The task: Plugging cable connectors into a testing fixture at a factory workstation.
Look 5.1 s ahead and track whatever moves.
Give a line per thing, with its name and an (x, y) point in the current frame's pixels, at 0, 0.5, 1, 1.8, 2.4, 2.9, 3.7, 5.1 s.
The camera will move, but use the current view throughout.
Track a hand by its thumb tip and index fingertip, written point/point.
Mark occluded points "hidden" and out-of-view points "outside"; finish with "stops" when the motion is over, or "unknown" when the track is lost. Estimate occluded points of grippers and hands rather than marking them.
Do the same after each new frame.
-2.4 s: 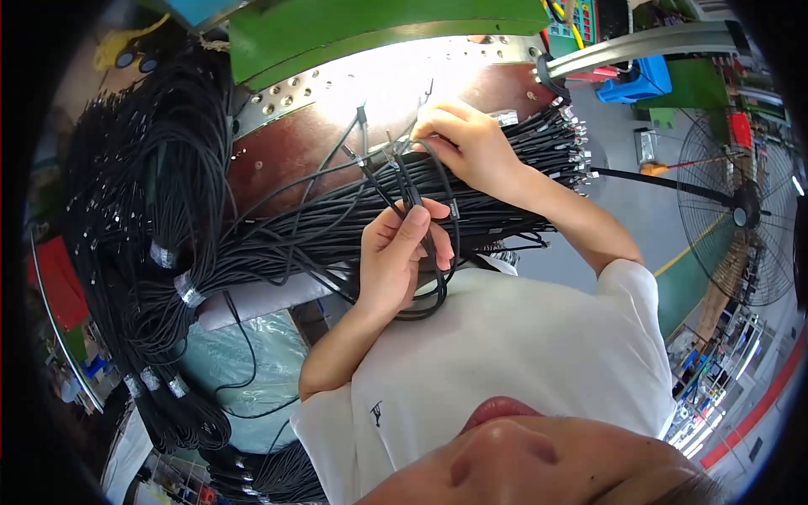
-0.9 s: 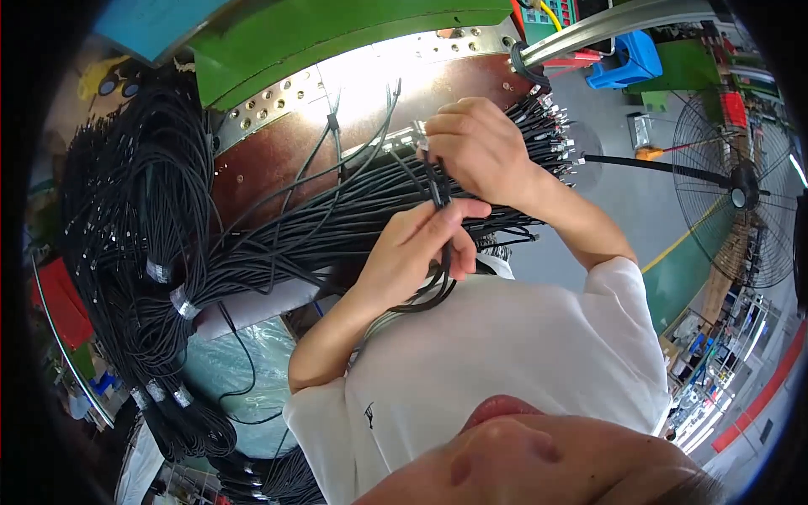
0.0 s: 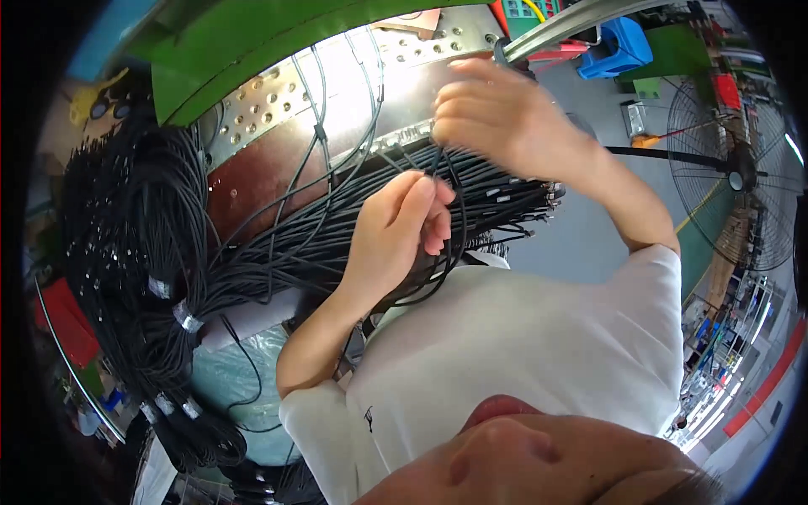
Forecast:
first bunch of black cables: (444, 234) (441, 216) (446, 221) (438, 218) (434, 218) (431, 236) (445, 208) (446, 204)
second bunch of black cables: (331, 151) (331, 151) (331, 151) (331, 151) (331, 151) (331, 151) (331, 151) (343, 131)
left hand: (419, 182)/(442, 199) (378, 255)/(382, 265) (449, 218)/(461, 223) (432, 210)/(431, 205) (413, 214)/(413, 197) (428, 232)/(440, 250) (420, 204)/(417, 190) (285, 47)/(298, 39)
right hand: (477, 124)/(458, 111) (484, 162)/(486, 151) (465, 195)/(455, 176) (449, 186)/(450, 177) (464, 169)/(451, 156) (457, 188)/(454, 177) (454, 125)/(453, 116) (377, 15)/(379, 6)

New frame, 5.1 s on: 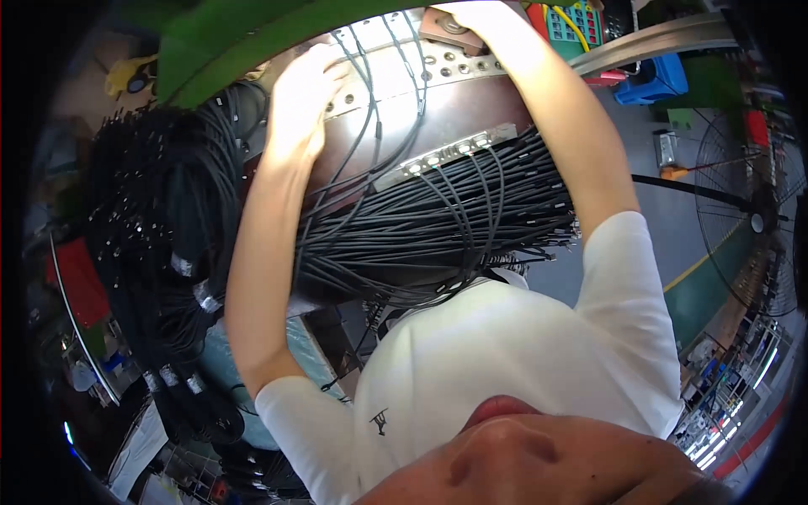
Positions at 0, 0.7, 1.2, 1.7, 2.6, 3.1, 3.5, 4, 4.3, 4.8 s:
first bunch of black cables: (470, 217) (470, 217) (447, 213) (380, 136) (402, 142) (400, 137) (397, 152) stops
second bunch of black cables: (376, 139) (235, 284) hidden hidden hidden hidden hidden hidden hidden hidden
metal connector fixture bar: (446, 154) (446, 154) (388, 136) hidden hidden hidden hidden hidden hidden hidden
black plastic comb-shaped runner: hidden (382, 87) (396, 110) stops
left hand: (325, 54)/(338, 46) (133, 241)/(155, 240) (424, 184)/(439, 182) (342, 23)/(344, 32) (338, 55)/(316, 41) (338, 32)/outside (362, 320)/(357, 303) (341, 289)/(334, 280) (335, 288)/(329, 276) (469, 322)/(486, 253)
right hand: (416, 29)/(418, 20) (413, 86)/(405, 66) (418, 122)/(407, 108) (390, 21)/(384, 12) (414, 36)/(411, 30) (401, 20)/(408, 7) (599, 204)/(594, 191) (549, 224)/(550, 207) (549, 226)/(553, 205) (499, 102)/(494, 88)

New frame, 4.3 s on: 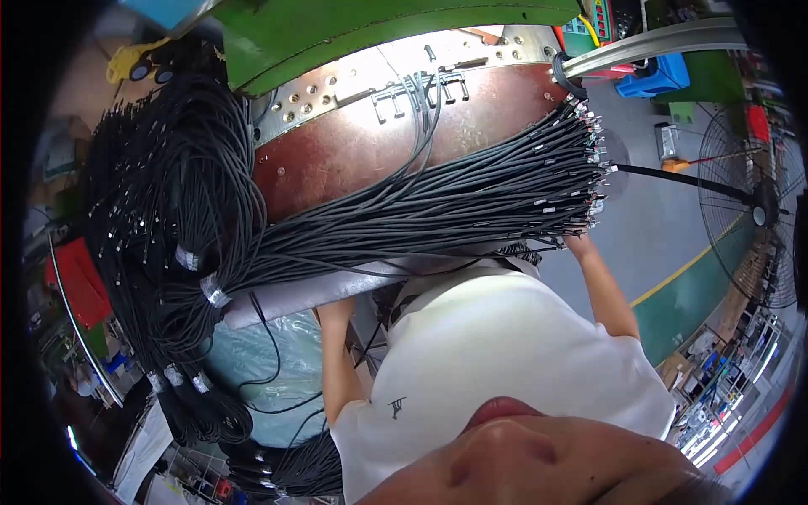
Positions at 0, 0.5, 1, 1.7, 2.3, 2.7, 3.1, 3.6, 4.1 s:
third bunch of black cables: hidden hidden hidden (567, 209) (484, 209) (459, 206) (430, 252) (451, 248) (467, 248)
metal connector fixture bar: (412, 80) (412, 80) (412, 80) (414, 74) (477, 141) stops
black plastic comb-shaped runner: (420, 92) (420, 92) (522, 110) hidden hidden hidden hidden hidden hidden
left hand: (345, 279)/(339, 266) (495, 310)/(513, 240) (391, 247)/(400, 215) (568, 227)/(586, 198) (502, 203)/(519, 206) (468, 197)/(486, 194) (409, 229)/(441, 213) (435, 205)/(473, 202) (460, 201)/(491, 206)
right hand: (559, 217)/(563, 196) (521, 91)/(517, 77) (559, 106)/(556, 89) (431, 83)/(423, 65) (520, 154)/(523, 126) (499, 170)/(492, 144) (459, 157)/(465, 149) (463, 155)/(459, 148) (479, 175)/(472, 159)

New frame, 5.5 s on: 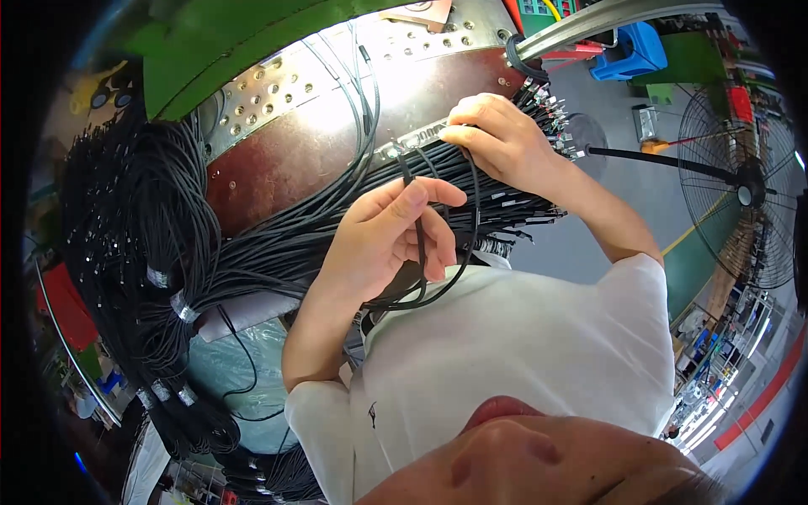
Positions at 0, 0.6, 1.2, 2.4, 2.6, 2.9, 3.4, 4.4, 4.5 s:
first bunch of black cables: (366, 126) (366, 126) (366, 126) (366, 126) (372, 107) (350, 110) hidden hidden hidden
third bunch of black cables: (436, 234) (439, 222) (456, 214) (451, 199) (451, 199) (451, 199) (451, 199) (349, 126) (344, 131)
black plastic comb-shaped runner: hidden hidden hidden hidden hidden hidden (365, 88) (394, 93) (394, 93)
left hand: (411, 180)/(456, 200) (431, 173)/(468, 199) (478, 193)/(497, 230) (296, 82)/(313, 72) (359, 19)/(384, 21) (331, 33)/(368, 39) (86, 265)/(111, 231) (288, 26)/(294, 14) (295, 20)/(301, 7)
right hand: (465, 145)/(452, 132) (451, 133)/(451, 124) (470, 147)/(464, 133) (474, 103)/(457, 91) outside outside (388, 78)/(377, 44) (367, 3)/outside outside

